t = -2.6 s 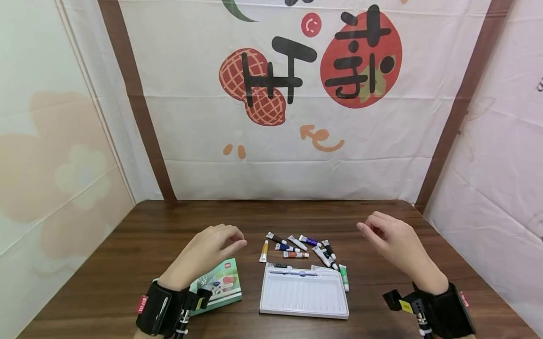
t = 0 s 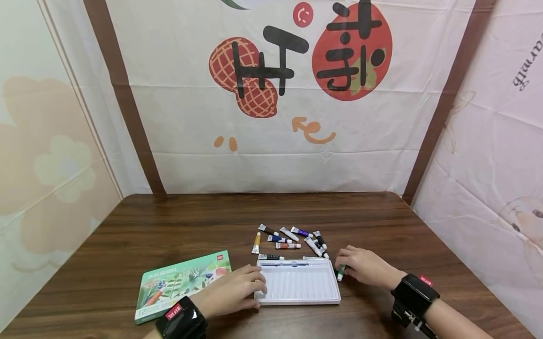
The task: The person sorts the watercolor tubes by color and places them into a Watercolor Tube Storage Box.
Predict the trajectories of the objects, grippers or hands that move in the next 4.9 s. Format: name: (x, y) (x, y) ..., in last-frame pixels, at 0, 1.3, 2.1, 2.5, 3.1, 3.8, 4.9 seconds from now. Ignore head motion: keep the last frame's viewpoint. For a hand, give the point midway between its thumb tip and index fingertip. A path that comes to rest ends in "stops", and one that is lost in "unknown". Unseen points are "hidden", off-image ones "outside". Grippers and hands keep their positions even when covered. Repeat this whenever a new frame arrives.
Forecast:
light green paint tube: (342, 270) (329, 286) stops
right hand: (329, 270) (314, 291) (314, 293) (314, 292) (314, 291) (312, 238) (315, 244)

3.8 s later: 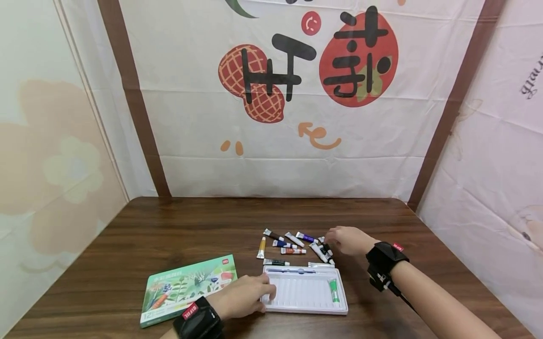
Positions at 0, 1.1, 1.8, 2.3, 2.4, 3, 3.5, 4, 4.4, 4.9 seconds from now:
blackish green paint tube: (327, 247) (333, 249) (331, 296) stops
right hand: (318, 244) (320, 250) (319, 289) (317, 299) (317, 299) (316, 301) (313, 277) (313, 278) (316, 255) (322, 258)

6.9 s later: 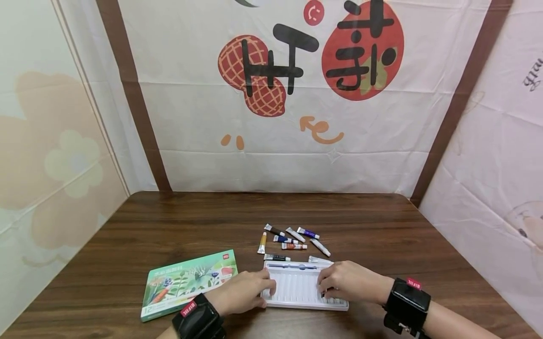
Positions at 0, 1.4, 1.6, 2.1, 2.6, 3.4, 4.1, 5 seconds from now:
dark green paint tube: (278, 258) (282, 255) (290, 246) (321, 289) stops
right hand: (310, 295) (271, 253) (280, 248) (308, 282) (308, 293) (306, 297) (312, 249) (316, 249)

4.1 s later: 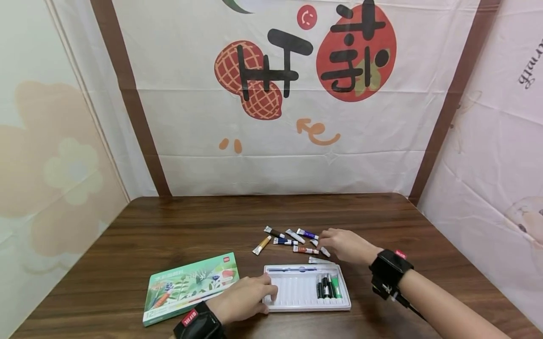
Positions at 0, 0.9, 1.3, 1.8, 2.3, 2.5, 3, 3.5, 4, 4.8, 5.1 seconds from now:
white paint tube: (322, 249) (326, 251) (327, 250) (322, 247) (315, 290) stops
white paint tube: (321, 261) (321, 261) (321, 261) (321, 261) (321, 261) (321, 261) (321, 261) (321, 261) (321, 261) (323, 256) (321, 250)
right hand: (311, 250) (316, 250) (317, 249) (310, 248) (305, 283) (303, 288) (300, 298) (300, 299) (300, 285) (316, 257) (313, 252)

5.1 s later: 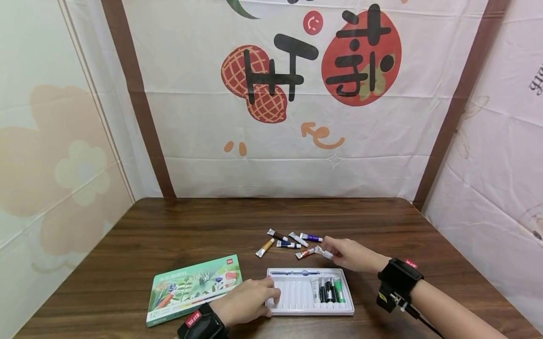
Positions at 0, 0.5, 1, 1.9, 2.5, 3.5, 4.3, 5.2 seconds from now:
white paint tube: (324, 253) (311, 279) (309, 292) (310, 296) (310, 297) (309, 290) stops
white paint tube: (298, 239) (298, 239) (298, 239) (298, 239) (298, 239) (298, 241) (300, 262) (304, 293)
right hand: (316, 255) (297, 279) (296, 282) (297, 296) (297, 298) (286, 238) (288, 261) (292, 294)

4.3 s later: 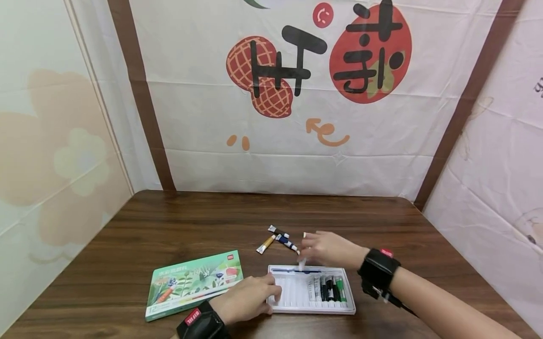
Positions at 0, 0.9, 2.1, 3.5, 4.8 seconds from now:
white paint tube: (303, 261) (306, 293) (306, 295) (306, 290) (306, 290)
right hand: (291, 260) (295, 293) (294, 299) (299, 252) (295, 259)

